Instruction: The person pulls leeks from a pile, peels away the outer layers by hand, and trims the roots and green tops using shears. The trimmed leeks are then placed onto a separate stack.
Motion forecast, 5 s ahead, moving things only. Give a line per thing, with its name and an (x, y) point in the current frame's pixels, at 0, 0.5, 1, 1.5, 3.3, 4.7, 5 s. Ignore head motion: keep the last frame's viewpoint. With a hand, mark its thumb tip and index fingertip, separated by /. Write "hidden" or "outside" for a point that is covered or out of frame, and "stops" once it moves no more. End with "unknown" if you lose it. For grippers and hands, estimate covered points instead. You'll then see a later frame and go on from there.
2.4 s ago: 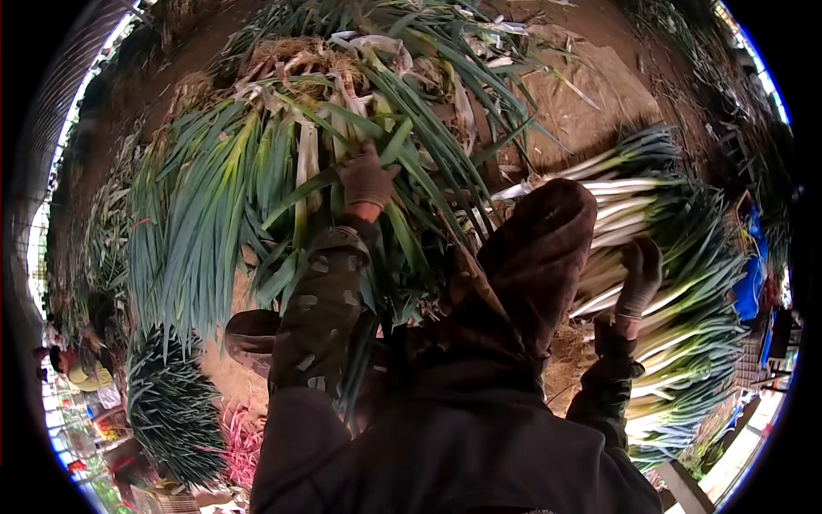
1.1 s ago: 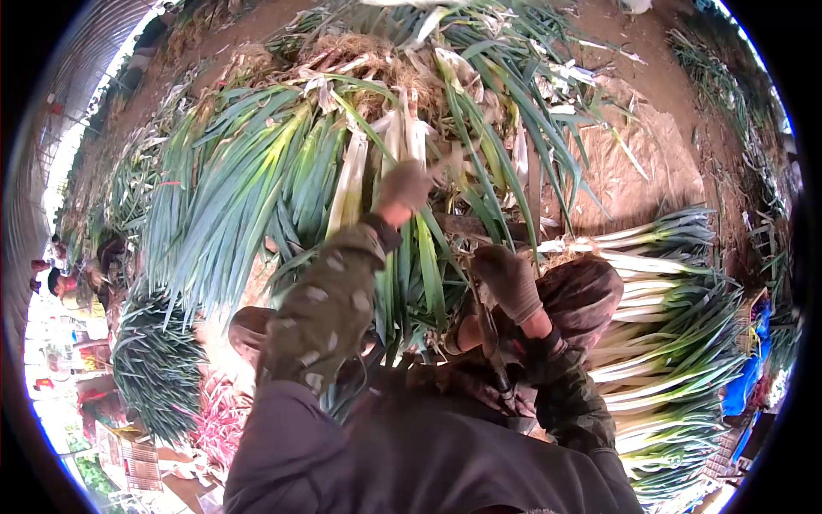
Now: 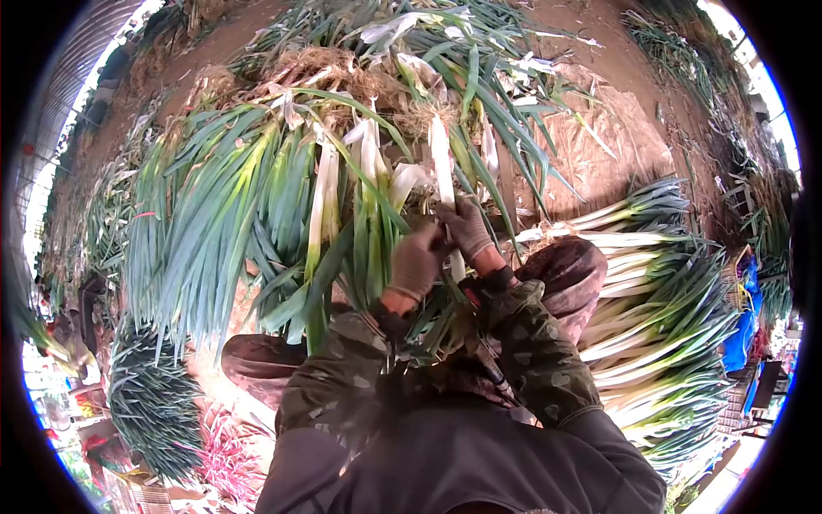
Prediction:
leek with bushy roots: (447, 206) (449, 216) (482, 214) (472, 218) (638, 383) hidden hidden
long leek: (370, 193) (370, 193) hidden hidden (343, 194) (387, 212) (398, 209)
left hand: (450, 242)/(433, 215) (428, 157)/(426, 153) (441, 126)/(390, 86) (440, 87)/(445, 77) (357, 204)/(350, 197) (374, 115)/(358, 114) (366, 111)/(366, 106)
right hand: (435, 209)/(434, 207) (452, 222)/(443, 238) (480, 219)/(472, 224) (467, 233)/(455, 243) (647, 393)/(662, 379) (392, 211)/(399, 211) (390, 209)/(393, 213)

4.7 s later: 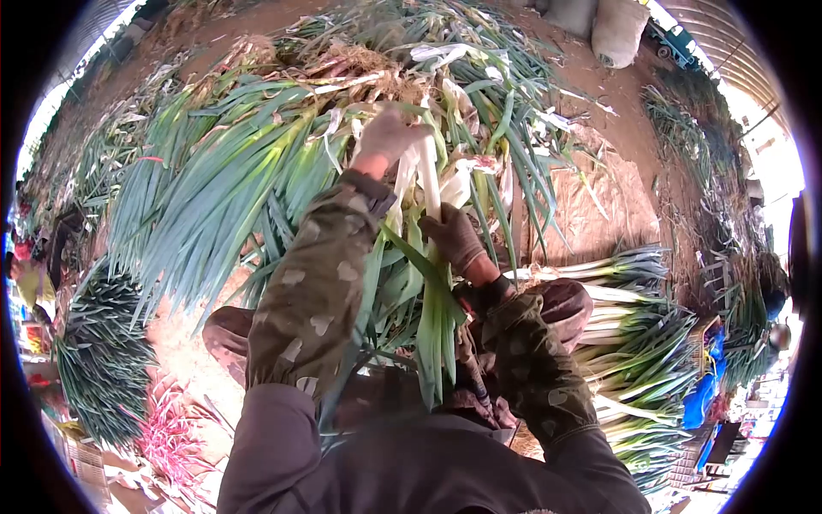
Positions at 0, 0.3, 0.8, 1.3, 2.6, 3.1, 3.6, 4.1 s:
long leek: (434, 216) (440, 220) (517, 235) (513, 255) (590, 207) (629, 182) (594, 172) (612, 312)
left hand: (435, 128)/(416, 122) (413, 123)/(413, 118) (325, 73)/(314, 72) (417, 128)/(408, 94) (552, 257)/(542, 262) outside (587, 220)/(583, 194) (578, 359)/(582, 328)
right hand: (421, 220)/(425, 222) (429, 215)/(426, 220) (521, 259)/(505, 255) (506, 268)/(492, 266) (596, 145)/(577, 143) (665, 115)/(654, 119) (660, 137)/(679, 95) (699, 263)/(703, 252)

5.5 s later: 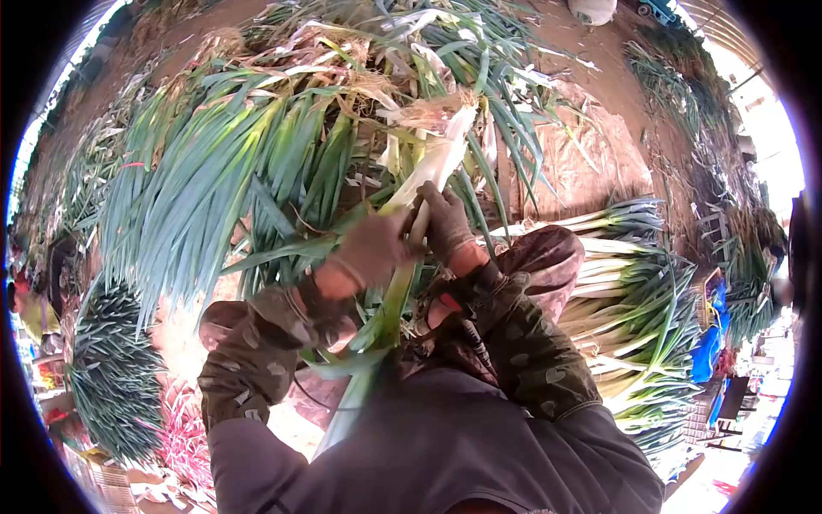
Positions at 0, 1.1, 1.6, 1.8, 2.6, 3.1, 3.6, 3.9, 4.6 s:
thick leek: (411, 244) (437, 248) (428, 247) (426, 247) (360, 266) (272, 281) (357, 244) (704, 174) (629, 321)
bunch of peeled leek leaves: hidden hidden hidden hidden (402, 187) (402, 187) (402, 187) (402, 187) (435, 146)
left hand: (418, 253)/(403, 219) (363, 66)/(372, 32) (446, 229)/(440, 230) (438, 242)/(441, 248) (371, 267)/(376, 272) (286, 240)/(299, 249) (330, 262)/(336, 209) (222, 189)/(222, 168) (457, 172)/(394, 148)
right hand: (429, 178)/(419, 189) (433, 212)/(434, 232) (424, 182)/(423, 186) (462, 124)/(458, 131) (497, 116)/(501, 109) (494, 142)/(507, 118) (539, 174)/(545, 162) (712, 281)/(720, 270) (643, 319)/(656, 311)

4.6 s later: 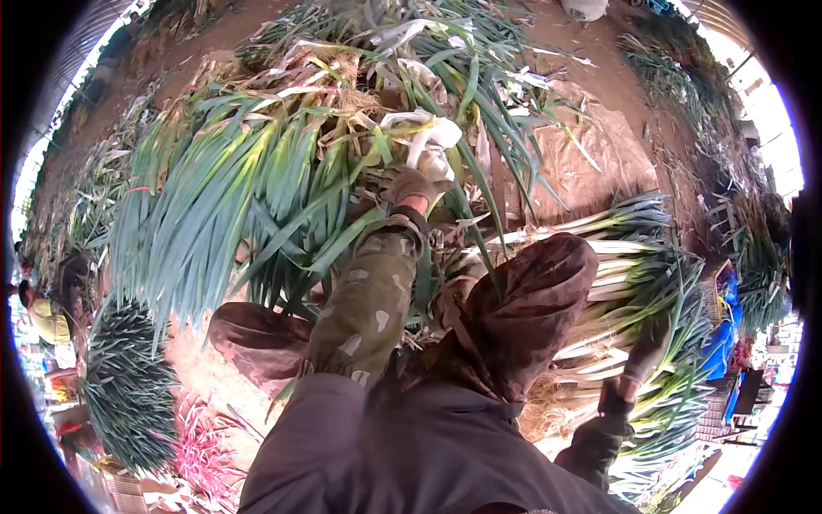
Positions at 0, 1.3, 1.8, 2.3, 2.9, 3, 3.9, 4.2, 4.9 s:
metal trimming tool with hose: (455, 319) (455, 319) (455, 319) (455, 319) (431, 306) (426, 293) (438, 238) (403, 239) (388, 194)
bunch of peeled leek leaves: (424, 161) (463, 101) (468, 17) (452, 62) hidden hidden hidden hidden hidden
leafy leek: hidden (336, 154) (336, 154) (336, 154) (334, 169) (334, 174) (369, 185) (368, 182) (360, 167)
left hand: (450, 184)/(386, 164) (473, 181)/(439, 160) (450, 44)/(430, 26) (380, 248)/(370, 223) (334, 235)/(320, 217) (332, 228)/(322, 212) (373, 228)/(365, 223) (375, 223)/(362, 214) (368, 197)/(359, 197)
right hand: (647, 323)/(660, 314) (552, 247)/(553, 241) (550, 237)/(551, 229) (493, 295)/(498, 278) (430, 321)/(438, 294) (423, 312)/(426, 288) (429, 267)/(435, 221) (406, 269)/(408, 229) (395, 214)/(393, 189)

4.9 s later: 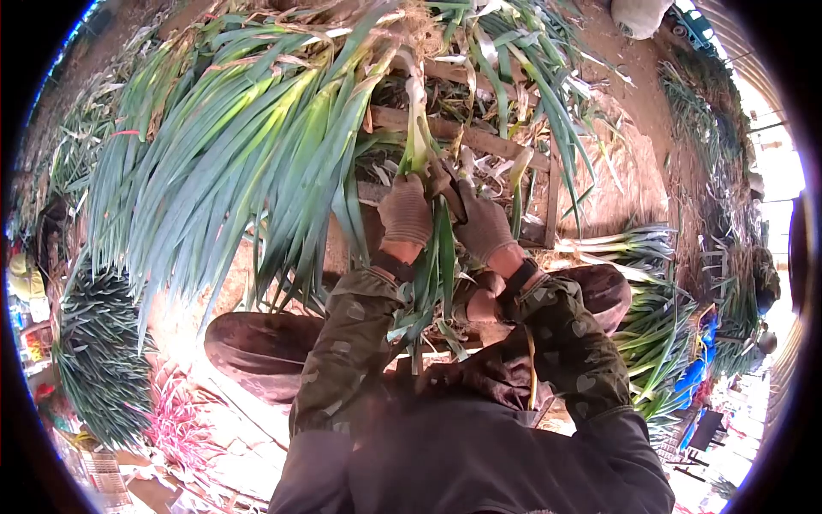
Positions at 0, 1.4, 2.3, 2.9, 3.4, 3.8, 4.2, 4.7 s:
metal trimming tool with hose: (447, 188) (455, 150) (504, 297) (503, 284) (451, 173) (394, 221) (443, 237) (436, 289)
leafy leek: (416, 148) (432, 175) (471, 221) (479, 234) (497, 221) (499, 227) stops
slender leek: hidden hidden hidden hidden (350, 127) (351, 113) (406, 141) (400, 182)
left hand: (426, 189)/(413, 185) (447, 216)/(443, 210) (471, 248)/(457, 232) (468, 246)/(454, 221) (492, 277)/(491, 255) (336, 177)/(326, 157) (406, 225)/(395, 200) (407, 260)/(403, 250)
right hand: (459, 218)/(462, 189) (461, 183)/(463, 153) (502, 329)/(515, 286) (503, 318)/(513, 280) (454, 216)/(460, 177) (403, 265)/(407, 216) (439, 288)/(460, 231) (442, 327)/(458, 278)

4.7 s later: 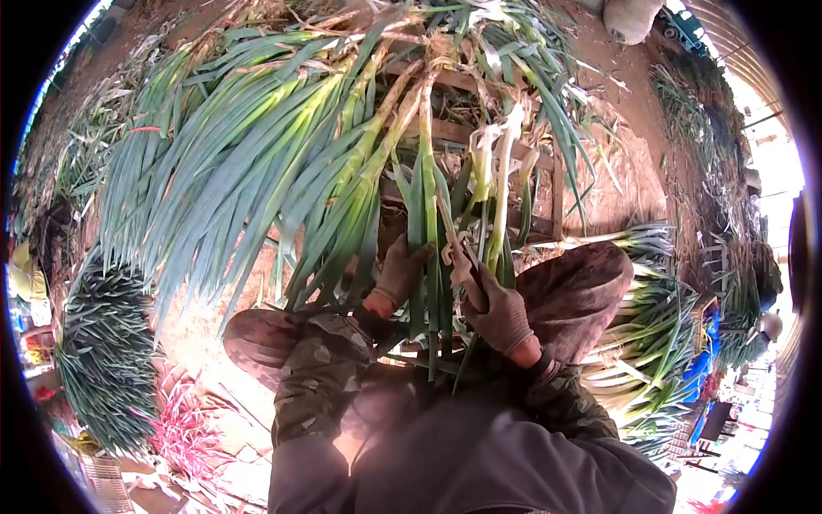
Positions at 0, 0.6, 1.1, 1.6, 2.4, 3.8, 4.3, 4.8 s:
metal trimming tool with hose: (462, 270) (454, 245) (443, 173) (446, 124) (454, 120) (424, 241) (429, 168) (436, 128)
slender leek: (426, 173) (424, 173) (424, 164) (428, 153) (432, 155) (427, 177) stops
leek with brownish skin: (372, 170) (372, 170) (372, 170) (372, 170) (372, 170) (391, 194) (399, 182) (404, 182)
left hand: (431, 247)/(426, 240) (429, 246)/(427, 238) (431, 248)/(428, 239) (426, 247)/(429, 240) (430, 245)/(434, 243) (381, 234)/(367, 222) (388, 237)/(380, 223) (392, 239)/(389, 226)
right hand: (468, 307)/(481, 260) (464, 283)/(473, 239) (451, 202)/(458, 174) (445, 150)/(454, 131) (456, 146)/(464, 130) (428, 271)/(440, 238) (432, 198)/(440, 174) (437, 153)/(449, 142)

